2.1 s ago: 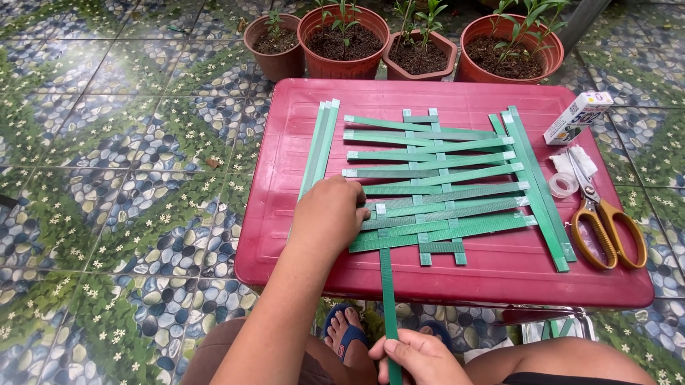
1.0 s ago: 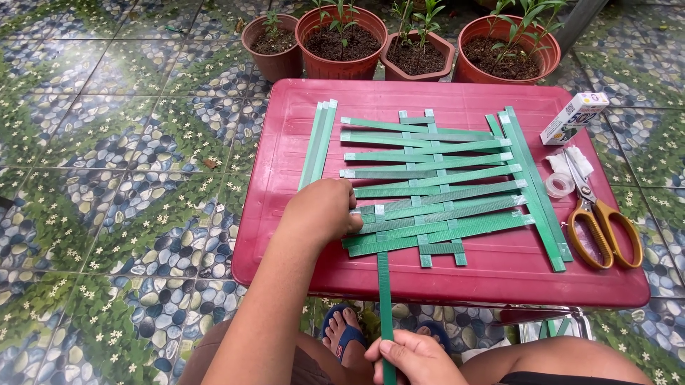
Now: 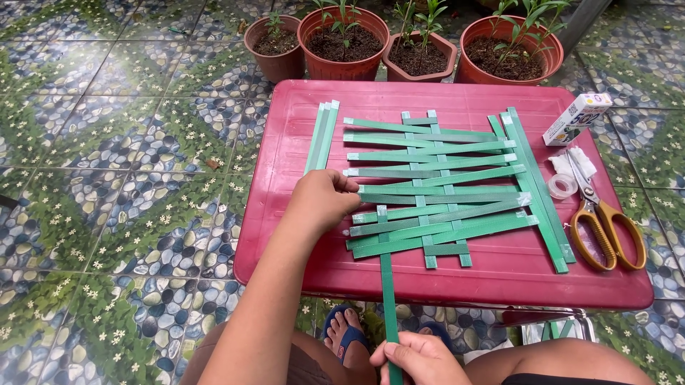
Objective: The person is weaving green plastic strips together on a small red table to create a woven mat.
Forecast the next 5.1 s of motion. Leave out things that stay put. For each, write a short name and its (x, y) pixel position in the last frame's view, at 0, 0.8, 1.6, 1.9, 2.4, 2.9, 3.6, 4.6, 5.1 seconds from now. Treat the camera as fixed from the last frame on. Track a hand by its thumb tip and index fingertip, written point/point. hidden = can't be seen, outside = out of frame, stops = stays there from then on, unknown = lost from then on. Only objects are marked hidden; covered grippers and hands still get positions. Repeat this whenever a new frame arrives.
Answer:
left hand: (351, 201)/(356, 197) (380, 204)/(377, 196) (388, 224)/(372, 195) (387, 223)/(366, 202) (389, 225)/(365, 205) (386, 229)/(363, 204) (375, 213)/(366, 190) (355, 190)/(356, 185) (359, 190)/(361, 184)
right hand: (385, 343)/(371, 359) (382, 339)/(368, 354) (386, 328)/(371, 341) (389, 322)/(374, 336) (398, 321)/(385, 327) (394, 319)/(378, 328) (465, 261)/(467, 256) (388, 315)/(396, 338) (390, 313)/(398, 338)

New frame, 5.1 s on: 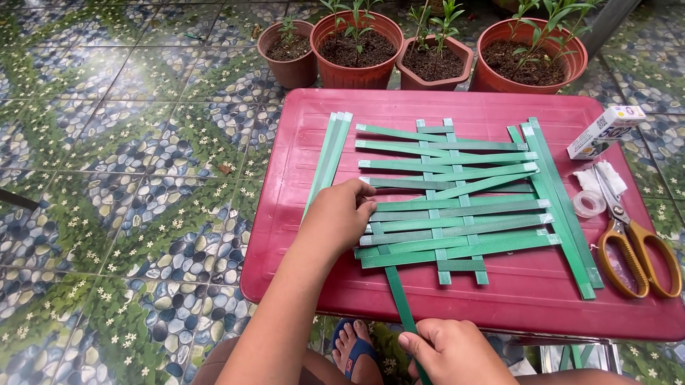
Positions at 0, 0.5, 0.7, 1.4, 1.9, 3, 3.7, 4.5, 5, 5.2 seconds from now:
left hand: (371, 203)/(372, 197) (369, 195)/(371, 199) (366, 195)/(371, 201) (363, 205)/(374, 211) (364, 203)/(362, 196) (356, 207)/(357, 196) (366, 202)/(369, 199) (369, 196)/(366, 190) (406, 222)/(371, 180) (406, 222)/(372, 182)
right hand: (401, 334)/(410, 360) (400, 333)/(410, 358) (402, 333)/(410, 359) (401, 317)/(383, 335) (398, 317)/(381, 336) (397, 316)/(380, 335) (399, 315)/(381, 336) (396, 317)/(375, 325) (410, 344)/(391, 346) (393, 373)/outside

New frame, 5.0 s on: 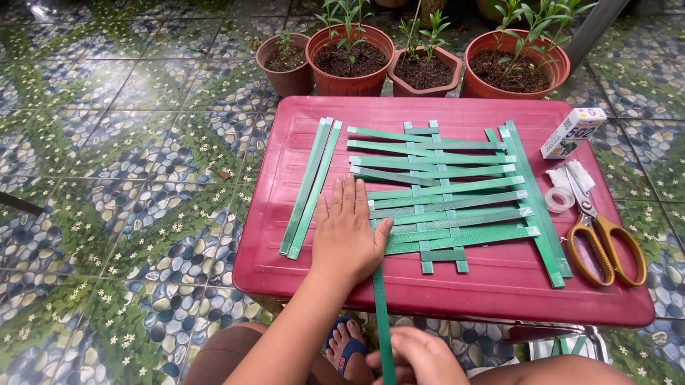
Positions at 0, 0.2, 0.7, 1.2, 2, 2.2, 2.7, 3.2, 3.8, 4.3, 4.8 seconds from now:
long green plastic strip: (380, 292) (380, 294) (379, 295) (379, 291) (379, 294) (380, 293) (379, 293) (380, 292) (380, 290) (376, 286) (374, 275)
left hand: (391, 218)/(359, 180) (391, 219)/(361, 182) (391, 219)/(360, 182) (390, 214)/(362, 174) (389, 217)/(363, 193) (389, 217)/(363, 188) (386, 213)/(365, 187) (387, 212)/(360, 190) (386, 207)/(359, 195) (387, 217)/(363, 186) (387, 217)/(362, 186)
right hand: (394, 333)/(378, 337) (380, 362)/(367, 375) (380, 351)/(365, 363) (383, 349)/(368, 356) (384, 344)/(371, 354) (385, 343)/(372, 353) (383, 346)/(371, 354) (385, 343)/(373, 351) (386, 343)/(379, 346) (380, 344)/(371, 353) (376, 335)/(368, 342)

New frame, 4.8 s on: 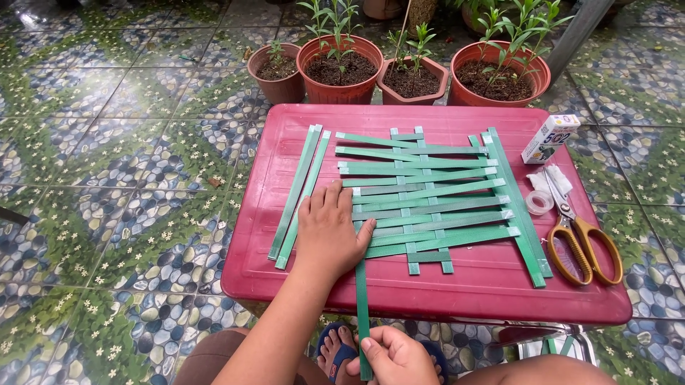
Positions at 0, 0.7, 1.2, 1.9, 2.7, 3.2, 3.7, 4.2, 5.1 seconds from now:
long green plastic strip: (361, 278) (361, 275) (361, 273) (361, 272) (361, 274) (360, 270) (359, 268) (358, 261) (359, 257)
left hand: (373, 221)/(348, 191) (333, 184)/(341, 172) (331, 190)/(338, 175) (332, 189)/(337, 182) (370, 210)/(348, 174) (374, 217)/(348, 180) (376, 217)/(348, 179) (369, 198)/(349, 165) (364, 191)/(347, 171)
right hand: (364, 338)/(355, 346) (363, 338)/(354, 345) (364, 339)/(356, 345) (363, 338)/(355, 342) (366, 336)/(361, 336) (361, 332)/(346, 339) (358, 329)/(345, 338) (357, 329)/(345, 336) (358, 323)/(350, 332)

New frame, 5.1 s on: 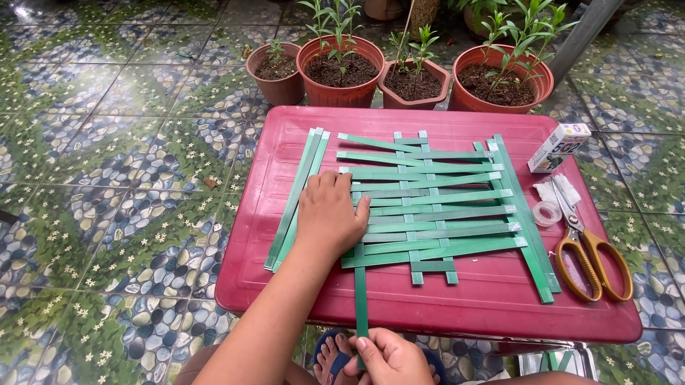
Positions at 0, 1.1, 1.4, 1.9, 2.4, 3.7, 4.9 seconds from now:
long green plastic strip: (360, 268) (360, 267) (360, 266) (357, 267) (357, 267) (351, 280) (351, 258)
left hand: (366, 199)/(348, 178) (347, 170)/(350, 175) (346, 169)/(347, 175) (337, 174)/(343, 178) (333, 178)/(338, 182) (328, 171)/(336, 167) (334, 174)/(340, 166)
right hand: (358, 338)/(349, 347) (359, 338)/(349, 346) (358, 338)/(348, 347) (357, 339)/(347, 347) (357, 339)/(347, 347) (396, 305)/(408, 333) (357, 372)/(343, 274)

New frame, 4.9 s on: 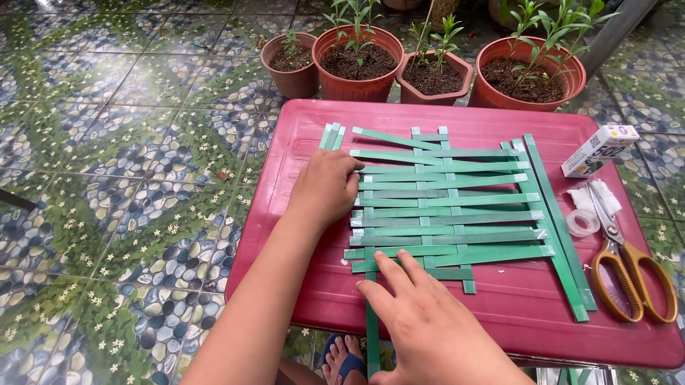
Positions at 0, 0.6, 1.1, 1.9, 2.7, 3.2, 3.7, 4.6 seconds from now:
right hand: outside/(361, 284) outside/(364, 294) (372, 384)/(362, 286) (377, 369)/(360, 286) (372, 376)/(361, 284) (376, 371)/(362, 283) (373, 371)/(364, 283) (370, 369)/(361, 281)

